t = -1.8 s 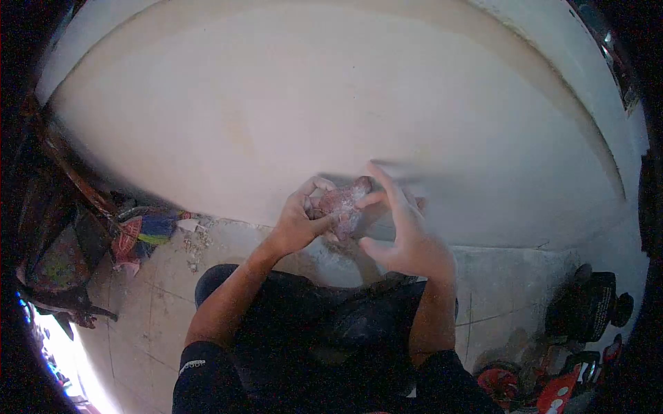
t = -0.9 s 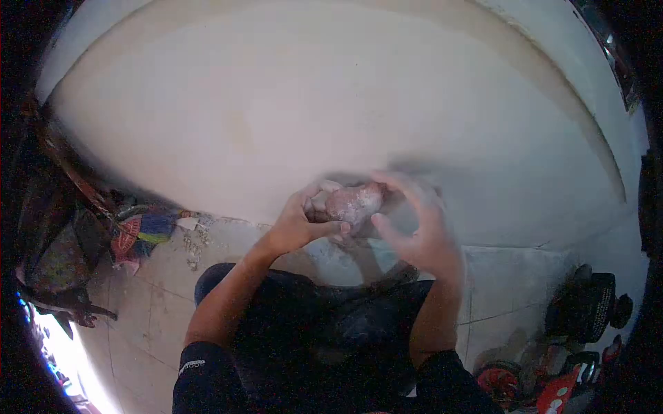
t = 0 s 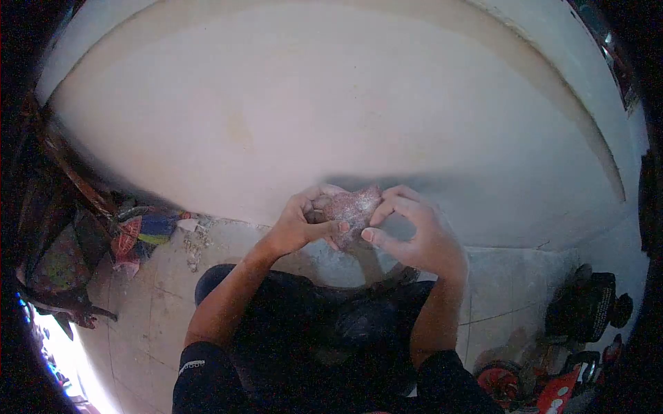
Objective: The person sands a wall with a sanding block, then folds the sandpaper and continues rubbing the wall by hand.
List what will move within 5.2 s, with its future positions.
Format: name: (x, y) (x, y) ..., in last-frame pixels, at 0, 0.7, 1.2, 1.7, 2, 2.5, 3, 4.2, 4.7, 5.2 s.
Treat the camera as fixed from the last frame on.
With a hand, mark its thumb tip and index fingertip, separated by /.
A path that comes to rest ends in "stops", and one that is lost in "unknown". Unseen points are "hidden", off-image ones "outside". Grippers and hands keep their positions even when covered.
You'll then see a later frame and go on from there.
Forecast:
dusty reddish-brown sandpaper: (351, 212) (356, 211) (356, 210) (351, 198) (393, 189) (496, 169) (448, 150) (513, 176) (499, 176) (464, 173)
left hand: (344, 227)/(347, 197) (345, 221)/(348, 193) (343, 216)/(342, 192) (336, 207)/(327, 189) (344, 218)/(337, 190) (351, 283)/(358, 254) (345, 280)/(347, 262) (330, 277)/(338, 261) (333, 282)/(338, 269) (334, 278)/(333, 267)
right hand: (371, 236)/(373, 190) (375, 214)/(379, 198) (376, 220)/(376, 194) (355, 203)/(346, 181) (400, 201)/(405, 174) (477, 165)/(498, 145) (438, 163)/(447, 136) (491, 177)/(507, 162) (480, 177)/(499, 161) (446, 180)/(467, 162)

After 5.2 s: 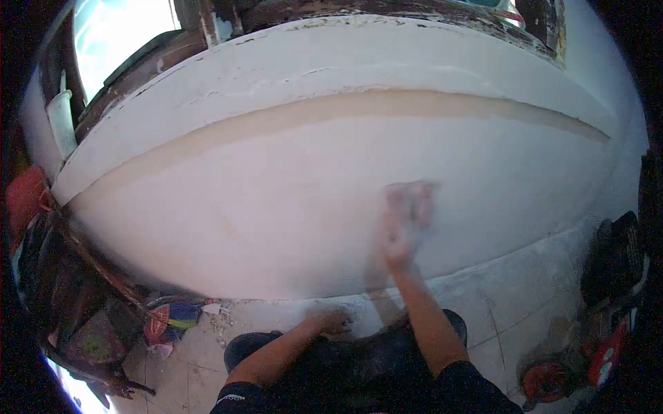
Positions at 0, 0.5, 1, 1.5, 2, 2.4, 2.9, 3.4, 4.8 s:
dusty reddish-brown sandpaper: (411, 198) (390, 200) (385, 205) (424, 183) (426, 176) (418, 187) (445, 162) (440, 167) (459, 155)
right hand: (397, 211)/(409, 187) (380, 217)/(383, 192) (362, 222)/(377, 191) (369, 206)/(412, 170) (362, 202)/(414, 164) (362, 206)/(413, 171) (379, 181)/(440, 150) (410, 188)/(432, 161) (392, 188)/(442, 154)

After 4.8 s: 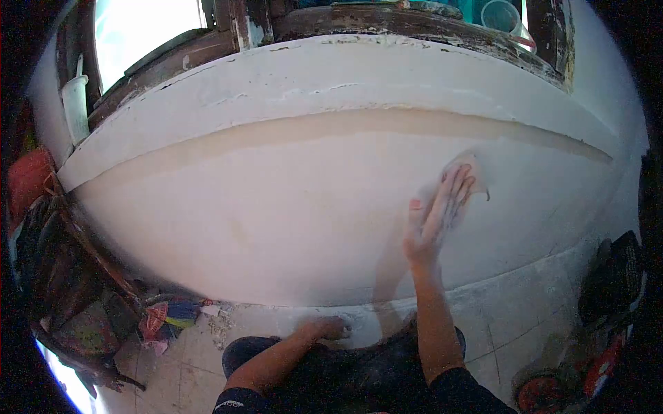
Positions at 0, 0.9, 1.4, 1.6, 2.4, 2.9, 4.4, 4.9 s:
dusty reddish-brown sandpaper: (467, 176) (451, 177) (450, 178) (401, 231) (426, 199) (416, 212) (427, 189) (405, 186)
right hand: (404, 203)/(452, 173) (378, 210)/(424, 175) (381, 208)/(433, 176) (355, 244)/(397, 216) (374, 210)/(431, 179) (360, 231)/(409, 198) (377, 217)/(421, 181) (360, 221)/(395, 180)

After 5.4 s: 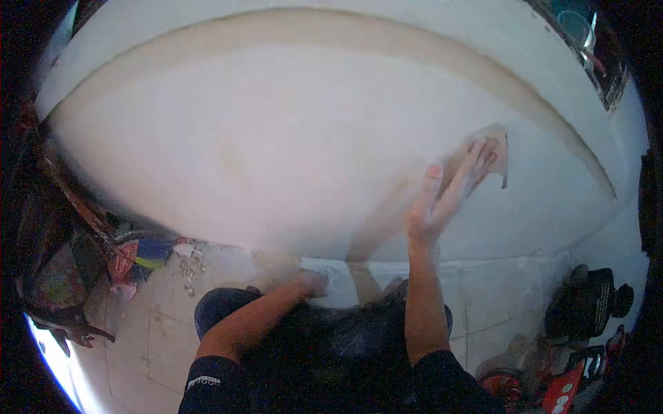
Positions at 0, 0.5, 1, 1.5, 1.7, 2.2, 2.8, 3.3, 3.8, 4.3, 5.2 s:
dusty reddish-brown sandpaper: (490, 154) (473, 164) (458, 172) (429, 187) (428, 176) (463, 161) (457, 164) (433, 185) (412, 197) (416, 194) (433, 176)

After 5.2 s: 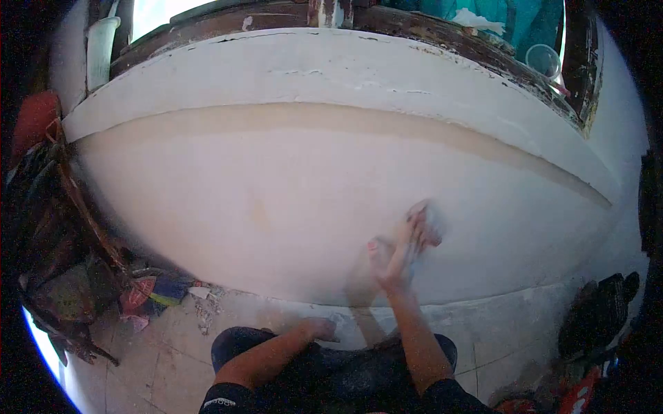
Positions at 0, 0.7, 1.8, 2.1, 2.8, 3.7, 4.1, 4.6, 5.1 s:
dusty reddish-brown sandpaper: (425, 223) (436, 216) (409, 235) (430, 224) (462, 195) (457, 202) (435, 217) (436, 215) (449, 204)
right hand: (372, 246)/(412, 218) (381, 238)/(424, 212) (358, 254)/(397, 229) (376, 240)/(423, 214) (399, 219)/(442, 194) (393, 226)/(444, 198) (372, 240)/(421, 214) (371, 239)/(423, 211) (384, 231)/(436, 203)

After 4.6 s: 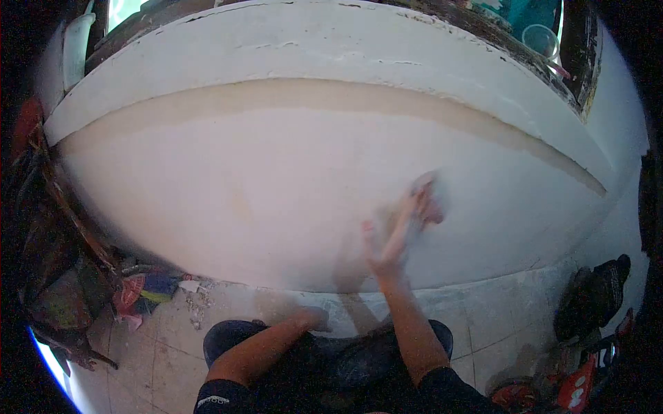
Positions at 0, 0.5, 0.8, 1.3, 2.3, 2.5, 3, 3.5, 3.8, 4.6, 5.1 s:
dusty reddish-brown sandpaper: (429, 198) (443, 187) (403, 225) (419, 207) (454, 186) (415, 224) (406, 230) (406, 223) (431, 204) (452, 186) (447, 188)
right hand: (360, 225)/(414, 194) (373, 216)/(429, 185) (345, 244)/(389, 215) (356, 227)/(404, 197) (386, 209)/(438, 178) (371, 230)/(415, 203) (360, 241)/(397, 216) (354, 238)/(397, 208) (370, 224)/(416, 194) (385, 212)/(434, 183) (375, 216)/(425, 186)

